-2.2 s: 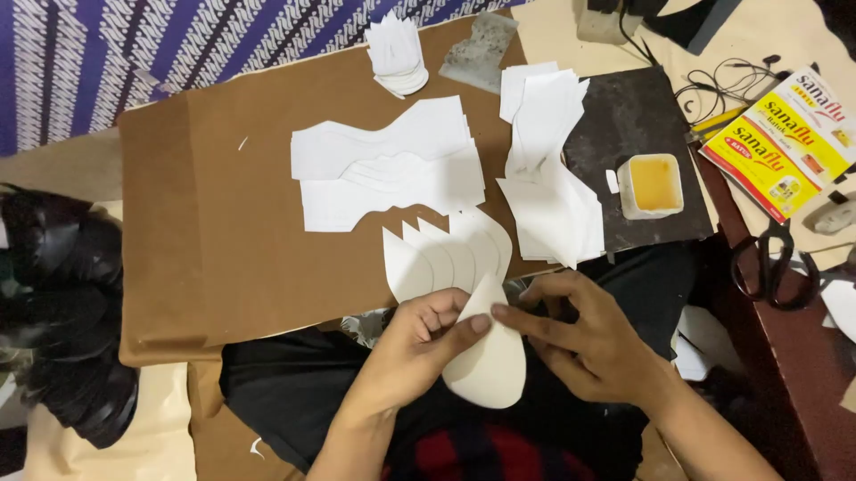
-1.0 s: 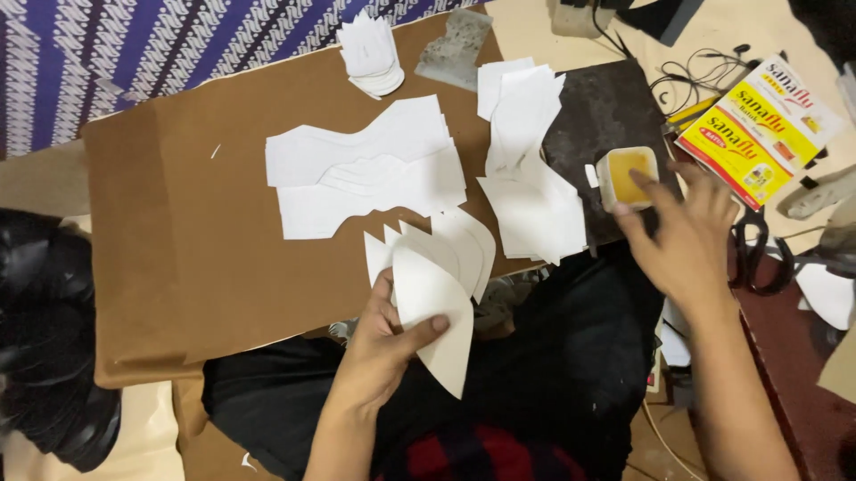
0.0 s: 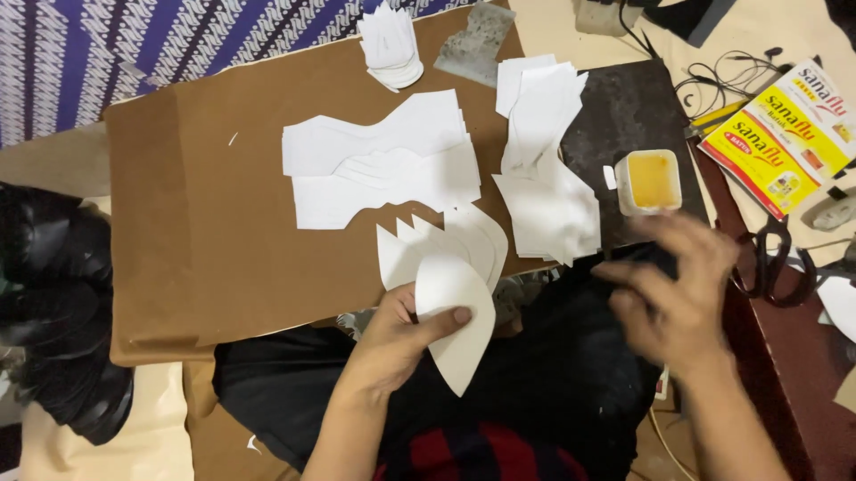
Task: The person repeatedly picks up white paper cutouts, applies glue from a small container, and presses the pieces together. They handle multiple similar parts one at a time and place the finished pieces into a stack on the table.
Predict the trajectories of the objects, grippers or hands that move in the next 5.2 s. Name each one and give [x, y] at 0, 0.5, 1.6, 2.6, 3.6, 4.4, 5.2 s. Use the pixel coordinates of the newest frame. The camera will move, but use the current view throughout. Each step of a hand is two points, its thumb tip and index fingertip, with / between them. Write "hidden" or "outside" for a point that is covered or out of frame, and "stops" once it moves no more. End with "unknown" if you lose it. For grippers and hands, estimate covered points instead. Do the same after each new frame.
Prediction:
white leaf-shaped paper cutout: [455, 318] [465, 335] [448, 293] [453, 293] [438, 282] [373, 297] [388, 271]
left hand: [468, 313]/[474, 300] [479, 335]/[482, 309] [453, 282]/[448, 262] [470, 312]/[469, 287] [454, 297]/[447, 270] [380, 299]/[366, 277] [381, 264]/[355, 253]
right hand: [619, 285]/[606, 275] [533, 339]/[502, 324] [506, 361]/[486, 310] [523, 335]/[485, 314] [534, 316]/[492, 308] [388, 322]/[417, 251] [398, 304]/[419, 245]

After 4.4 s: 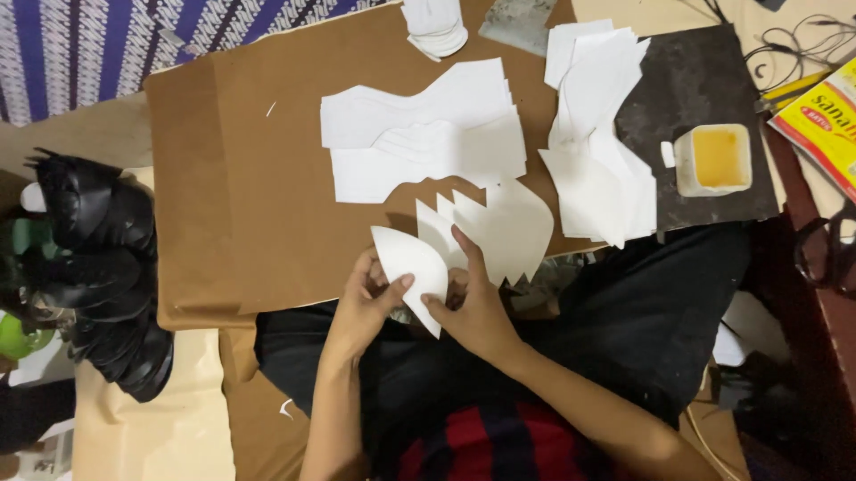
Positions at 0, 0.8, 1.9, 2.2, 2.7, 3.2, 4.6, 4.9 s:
white leaf-shaped paper cutout: [413, 274] [427, 249] [418, 246] stops
white leaf-shaped paper cutout: [583, 194] [583, 194] [583, 194] [582, 192] [477, 238] [493, 284] [505, 332] [500, 311]
left hand: [420, 277]/[405, 254] [418, 242]/[391, 230] [567, 178]/[537, 178] [570, 173]/[544, 181] [458, 208]/[479, 200] [481, 269]/[494, 249] [490, 289]/[498, 280] [480, 278]/[487, 261]
right hand: [428, 300]/[459, 229] [436, 282]/[459, 223] [707, 165]/[720, 152] [704, 205]/[716, 191] [694, 211]/[717, 191] [692, 220]/[709, 227] [577, 351]/[517, 314] [526, 345]/[518, 306]

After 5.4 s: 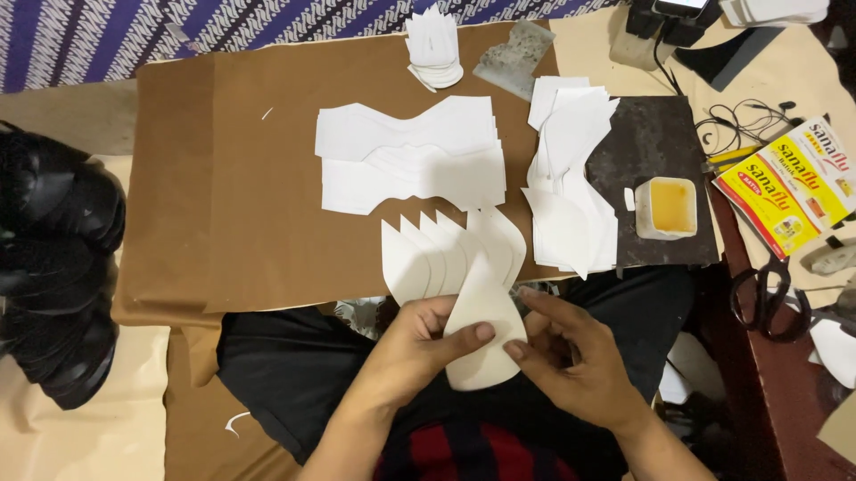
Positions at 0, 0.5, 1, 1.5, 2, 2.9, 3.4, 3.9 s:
white leaf-shaped paper cutout: [483, 330] [476, 337] [477, 331] [473, 321] [474, 317] [475, 274] [480, 283] [487, 335]
left hand: [493, 328]/[502, 327] [486, 334]/[485, 328] [485, 315]/[487, 293] [478, 305]/[472, 288] [475, 300]/[469, 285] [481, 286]/[480, 260] [488, 293]/[490, 277] [498, 339]/[509, 316]
right hand: [511, 348]/[524, 292] [554, 391]/[514, 321] [546, 348]/[508, 329] [569, 343]/[519, 335] [548, 318]/[508, 308] [651, 224]/[658, 213] [652, 252]/[670, 233] [549, 341]/[522, 319]

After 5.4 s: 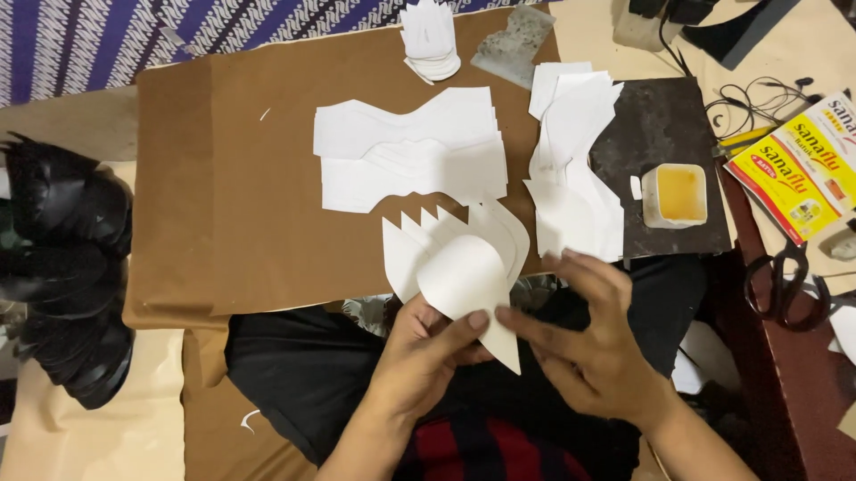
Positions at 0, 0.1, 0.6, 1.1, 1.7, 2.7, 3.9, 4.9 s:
white leaf-shaped paper cutout: [469, 290] [462, 284] [458, 281] [450, 278] [361, 256] [375, 265] stops
white leaf-shaped paper cutout: [563, 219] [563, 219] [563, 219] [563, 219] [563, 219] [563, 219] [563, 219] [483, 294]
left hand: [482, 315]/[486, 280] [477, 309]/[477, 274] [473, 306]/[470, 270] [466, 303]/[460, 262] [347, 248]/[355, 233] [370, 266]/[353, 240] [549, 199]/[529, 200] [483, 279]/[487, 268]
right hand: [540, 336]/[502, 314] [547, 341]/[499, 334] [524, 349]/[492, 355] [541, 341]/[492, 369] [554, 317]/[527, 310] [560, 299]/[554, 273] [646, 203]/[666, 192] [638, 251]/[643, 255]

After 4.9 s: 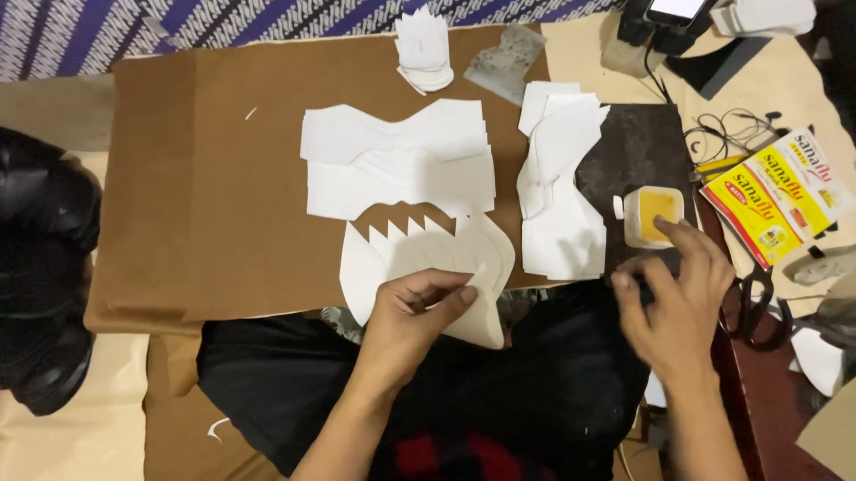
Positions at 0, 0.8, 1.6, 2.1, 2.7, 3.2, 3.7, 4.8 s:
white leaf-shaped paper cutout: [472, 309] [485, 368] [475, 346] [470, 366] [464, 351] [464, 348] [438, 308] [522, 291]
left hand: [473, 294]/[477, 283] [488, 345]/[493, 332] [463, 310]/[468, 299] [480, 358]/[491, 335] [473, 339]/[477, 328] [465, 321]/[468, 308] [418, 299]/[405, 279] [547, 298]/[542, 292]
right hand: [622, 270]/[626, 274] [555, 336]/[531, 314] [519, 403]/[506, 343] [527, 408]/[494, 339] [534, 370]/[497, 351] [538, 353]/[499, 336] [628, 324]/[633, 299] [648, 308]/[638, 271]

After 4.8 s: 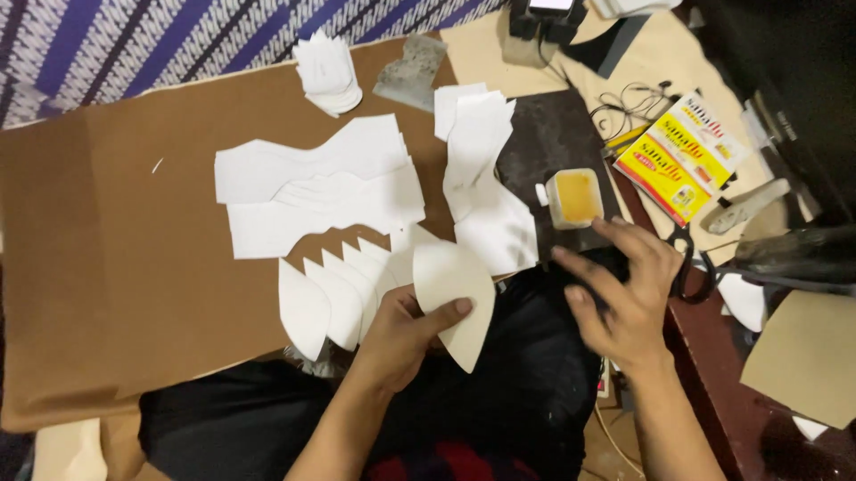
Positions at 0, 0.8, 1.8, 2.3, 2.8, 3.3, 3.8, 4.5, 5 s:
white leaf-shaped paper cutout: [453, 297] [429, 333] [403, 313] [390, 315] [245, 327] [266, 318] [269, 318] [271, 292] [271, 292]
left hand: [474, 301]/[472, 295] [454, 323]/[461, 302] [429, 329]/[432, 299] [419, 330]/[418, 292] [254, 325]/[247, 300] [276, 317]/[265, 291] [281, 321]/[254, 304] [287, 285]/[287, 274] [480, 149]/[445, 148]
right hand: [570, 291]/[557, 257] [508, 334]/[473, 320] [506, 359]/[457, 355] [468, 341]/[445, 369] [506, 340]/[504, 317] [491, 334]/[485, 305] [497, 327]/[495, 292] [563, 266]/[571, 227] [539, 259]/[551, 222]

